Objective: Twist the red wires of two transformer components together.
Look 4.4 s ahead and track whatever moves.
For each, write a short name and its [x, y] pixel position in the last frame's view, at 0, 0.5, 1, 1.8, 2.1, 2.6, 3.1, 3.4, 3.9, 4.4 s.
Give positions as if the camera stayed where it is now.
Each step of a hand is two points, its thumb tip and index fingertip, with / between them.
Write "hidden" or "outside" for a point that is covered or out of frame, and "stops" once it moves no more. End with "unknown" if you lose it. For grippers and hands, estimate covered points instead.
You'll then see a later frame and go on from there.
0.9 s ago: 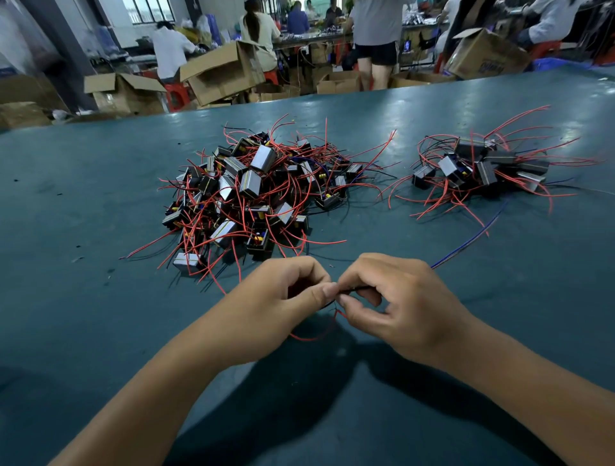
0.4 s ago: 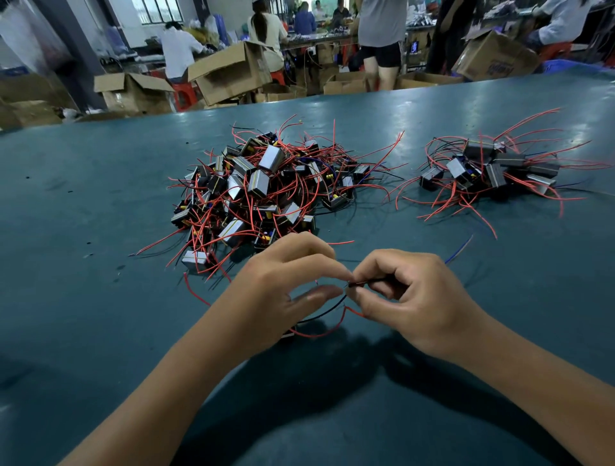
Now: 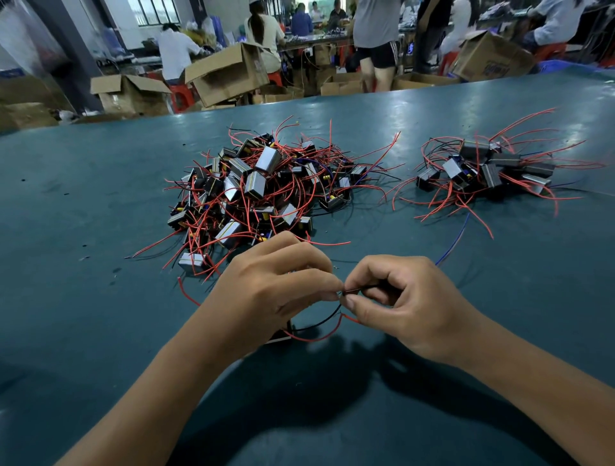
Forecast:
small black and silver transformer with red and black wires: [279, 332] [278, 331] [277, 330] [277, 332] hidden hidden hidden [274, 319] [270, 315] [266, 311]
small black transformer with red, black and blue wires: hidden hidden hidden hidden hidden hidden [398, 320] [399, 296] [392, 306] [398, 298]
left hand: [335, 277]/[335, 275] [340, 277]/[329, 295] [325, 281]/[330, 278] [330, 278]/[331, 283] [339, 290]/[331, 288] [339, 279]/[338, 285] [335, 279]/[331, 287] [302, 255]/[308, 249] [322, 273]/[312, 284] [282, 324]/[268, 298]
right hand: [344, 300]/[349, 304] [344, 297]/[348, 298] [345, 289]/[354, 293] [341, 305]/[348, 308] [341, 305]/[348, 305] [342, 277]/[353, 286] [349, 268]/[352, 276] [358, 261]/[361, 258] [361, 263]/[358, 256] [389, 310]/[385, 290]

